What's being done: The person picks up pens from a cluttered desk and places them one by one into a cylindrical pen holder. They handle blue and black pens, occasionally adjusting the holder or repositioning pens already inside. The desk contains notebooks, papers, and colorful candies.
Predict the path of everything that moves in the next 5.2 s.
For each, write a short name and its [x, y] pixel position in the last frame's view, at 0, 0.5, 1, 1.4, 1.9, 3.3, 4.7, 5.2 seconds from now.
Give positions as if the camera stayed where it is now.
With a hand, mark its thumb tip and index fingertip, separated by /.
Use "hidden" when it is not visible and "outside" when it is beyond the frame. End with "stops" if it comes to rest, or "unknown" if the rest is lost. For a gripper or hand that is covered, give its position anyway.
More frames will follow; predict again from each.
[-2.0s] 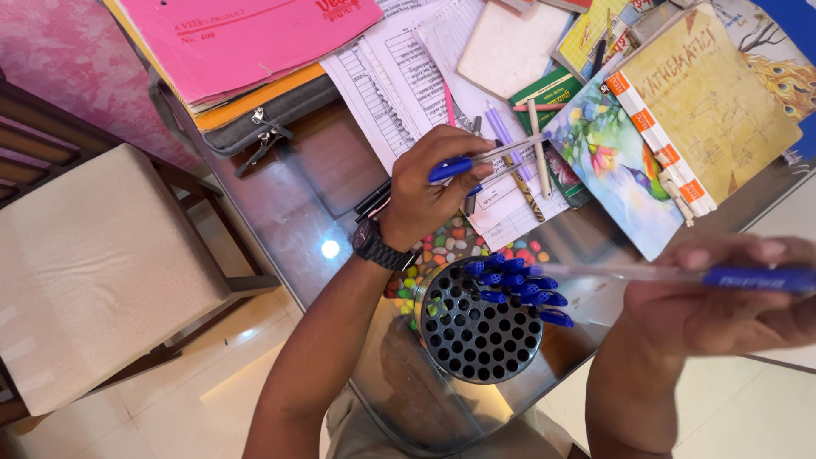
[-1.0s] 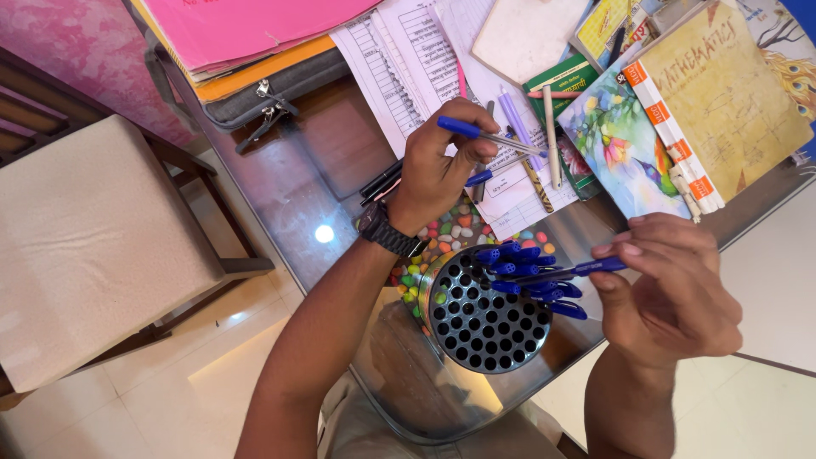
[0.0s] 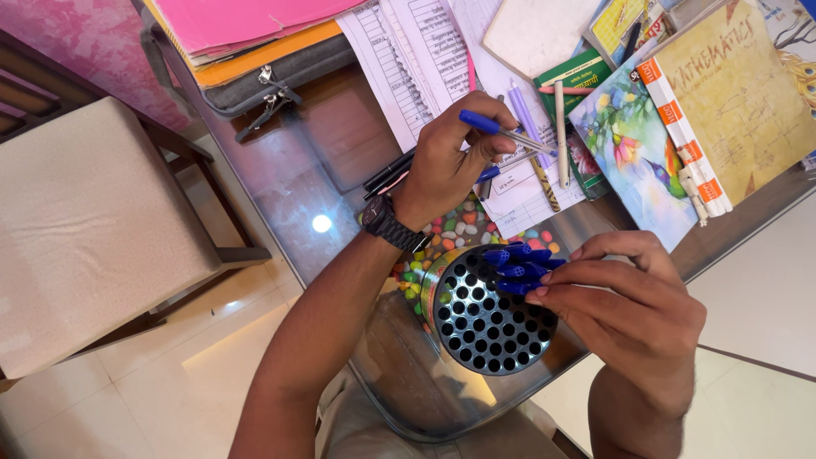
blue-capped clear ballpoint pen: [507, 133] [507, 133] [509, 137] [527, 176] [705, 236] [534, 297] [520, 303] [520, 303]
left hand: [514, 142]/[508, 126] [515, 143]/[509, 126] [523, 150]/[513, 128] [524, 176]/[535, 154] [540, 187]/[547, 134] [534, 187]/[542, 138] [489, 138]/[485, 102] [471, 163]/[483, 141]
right hand: [538, 298]/[546, 280] [534, 312]/[539, 292] [557, 263]/[584, 233] [523, 197]/[543, 163] outside/[815, 239] [555, 311]/[557, 295] [519, 151]/[525, 135] [502, 171]/[495, 149]

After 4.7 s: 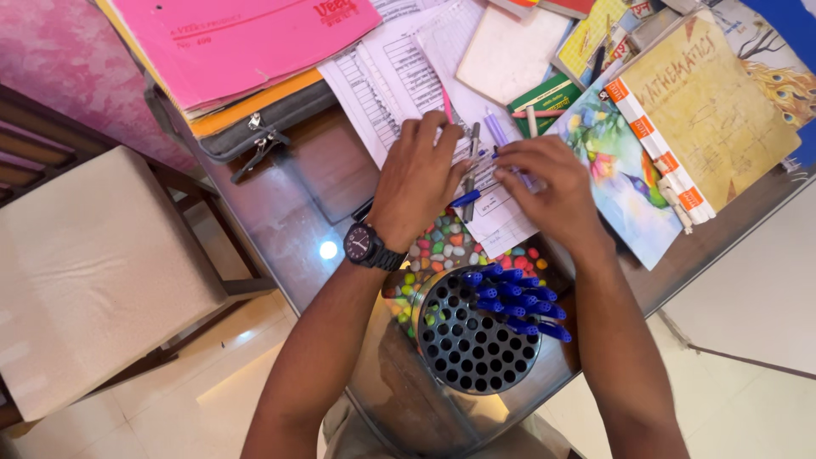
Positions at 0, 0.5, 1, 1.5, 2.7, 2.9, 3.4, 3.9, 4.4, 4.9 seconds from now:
blue-capped clear ballpoint pen: hidden hidden [477, 171] [514, 151] [590, 325] [537, 338] [524, 321] [523, 318] [510, 322] [493, 324]
blue-capped clear ballpoint pen: hidden hidden hidden [466, 162] [471, 192] [474, 193] [478, 196] stops
left hand: [467, 165]/[459, 133] [453, 189]/[463, 169] [459, 179]/[470, 167] [475, 170]/[467, 159] [491, 195]/[496, 152] [501, 200]/[501, 154] stops
right hand: [497, 175]/[500, 160] [484, 194]/[475, 174] [494, 184]/[491, 174] [531, 147]/[533, 140] [703, 338]/[700, 309] [590, 347]/[602, 320] [553, 308]/[570, 298] [556, 302]/[572, 296] [514, 328]/[545, 305] [505, 340]/[511, 320]

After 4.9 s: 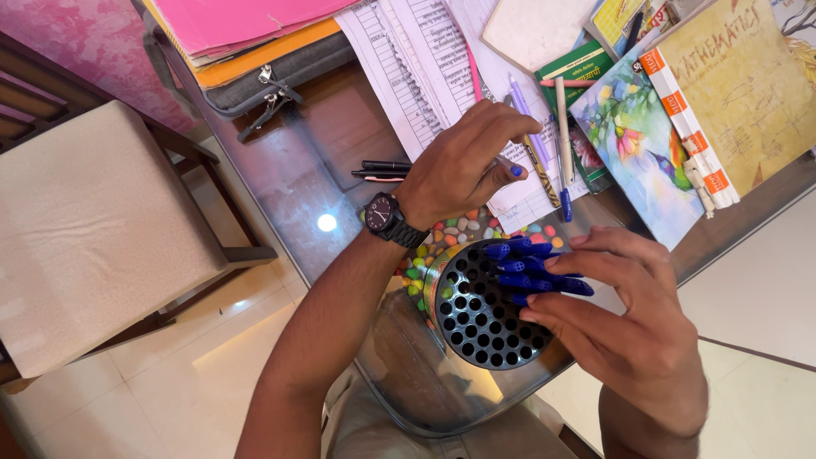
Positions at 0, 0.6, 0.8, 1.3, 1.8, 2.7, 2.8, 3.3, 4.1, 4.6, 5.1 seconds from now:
blue-capped clear ballpoint pen: [509, 166] [500, 179] [498, 149] [606, 146] [606, 308] [534, 288] [513, 291] [507, 298] [505, 305] stops
left hand: [532, 176]/[535, 125] [535, 172]/[547, 138] [522, 184]/[564, 136] [541, 184]/[572, 132] [537, 163]/[558, 103] [536, 160]/[556, 102] [537, 161]/[556, 103] [537, 160]/[556, 105] [533, 159]/[550, 103] [462, 116]/[455, 104] [461, 107]/[457, 91]
right hand: [529, 317]/[538, 297] [602, 210]/[612, 184] [550, 132]/[547, 104] [659, 139]/[680, 112] [673, 312]/[704, 288] [545, 286]/[567, 264] [522, 290]/[537, 268] [511, 313]/[521, 300] [570, 212]/[579, 186] [572, 132]/[575, 120] [548, 177]/[572, 167]

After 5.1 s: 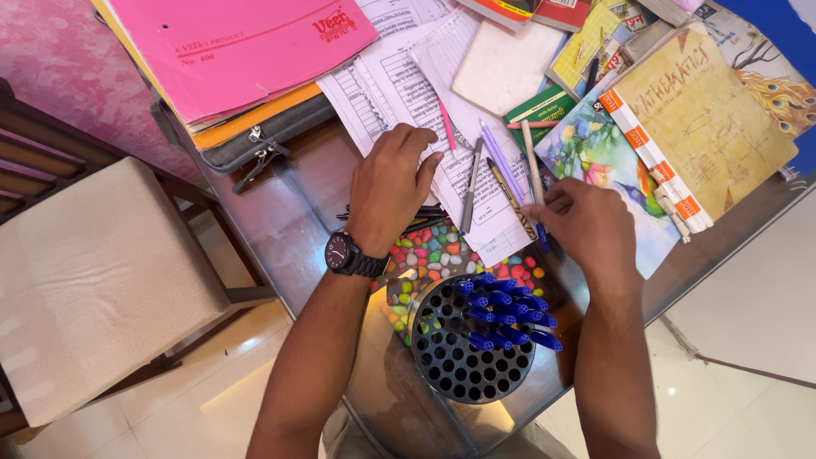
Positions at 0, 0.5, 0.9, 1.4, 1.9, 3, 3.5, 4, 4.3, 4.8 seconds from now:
blue-capped clear ballpoint pen: [537, 214] [509, 206] [515, 191] [553, 182] [619, 383] [484, 335] [471, 344] [475, 348] stops
left hand: [437, 155]/[433, 141] [442, 144]/[437, 128] [479, 190]/[489, 166] [488, 212]/[498, 173] [481, 195]/[488, 154] [487, 198]/[494, 160] [486, 198]/[493, 160] [487, 199]/[493, 161] [487, 201]/[493, 163] [481, 199]/[489, 169]
right hand: [528, 212]/[551, 201] [507, 220]/[506, 197] [523, 194]/[528, 184] [599, 181]/[638, 160] [688, 397]/[749, 369] [481, 360]/[487, 347] [483, 364]/[487, 351] [481, 366]/[483, 357] outside outside

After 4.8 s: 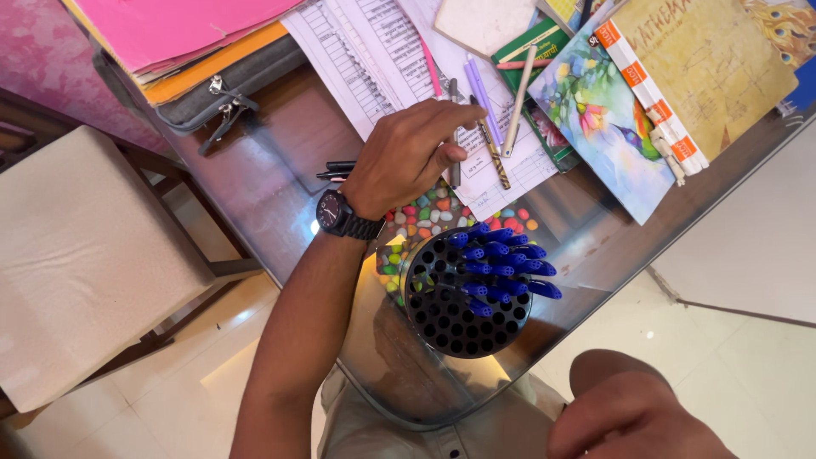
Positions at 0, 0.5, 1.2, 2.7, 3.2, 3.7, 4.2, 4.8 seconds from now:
cylindrical pen holder with holes: [468, 295] [468, 295] [468, 295] [462, 257] stops
slim black pen: hidden hidden [368, 203] [368, 203] [390, 190] [389, 170] [471, 108] [479, 103]
black pen: [342, 166] [342, 166] [342, 166] [342, 166] [394, 168] [391, 160] [458, 92] [406, 92]
black click pen: [334, 176] [334, 176] [334, 176] [334, 176] [388, 183] [389, 168] [461, 103] [404, 103]
left hand: [471, 146]/[478, 111] [462, 145]/[477, 106] [390, 234]/[383, 113] [452, 273]/[458, 162] [383, 214]/[380, 152] [372, 192]/[372, 185] [459, 117]/[465, 104] [399, 82]/[416, 84]
right hand: [605, 449]/[612, 455] outside/[596, 453] [546, 361]/[577, 200] [469, 278]/[503, 176] [501, 149]/[471, 123] [492, 143]/[478, 140] [485, 90]/[486, 65] [526, 91]/[525, 90]

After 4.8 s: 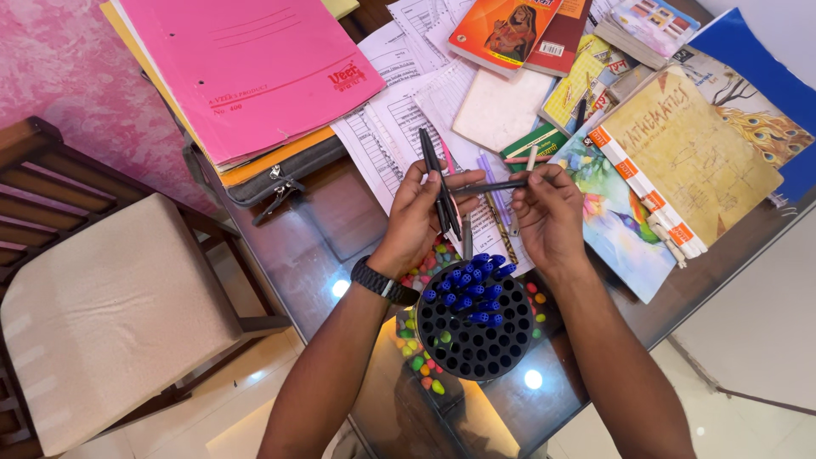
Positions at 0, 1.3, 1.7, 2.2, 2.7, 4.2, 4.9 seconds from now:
slim black pen: [497, 186] [518, 185] [503, 191] [484, 198] [489, 193] [568, 289] [514, 269]
black pen: [436, 176] [428, 174] [441, 178] [485, 153] [459, 168] stops
black click pen: [435, 187] [408, 171] [421, 175] [392, 162] [416, 161] [446, 324] [436, 316]
left hand: [430, 168]/[444, 170] [420, 162]/[427, 151] [432, 170]/[440, 147] [396, 154]/[410, 133] [411, 165]/[414, 134] [434, 322]/[454, 311] [421, 317]/[438, 299]
right hand: [537, 178]/[536, 177] [514, 189]/[507, 174] [480, 208]/[482, 176] [511, 189]/[514, 173] [488, 207]/[487, 180] [588, 288]/[626, 272] [512, 271]/[527, 251]

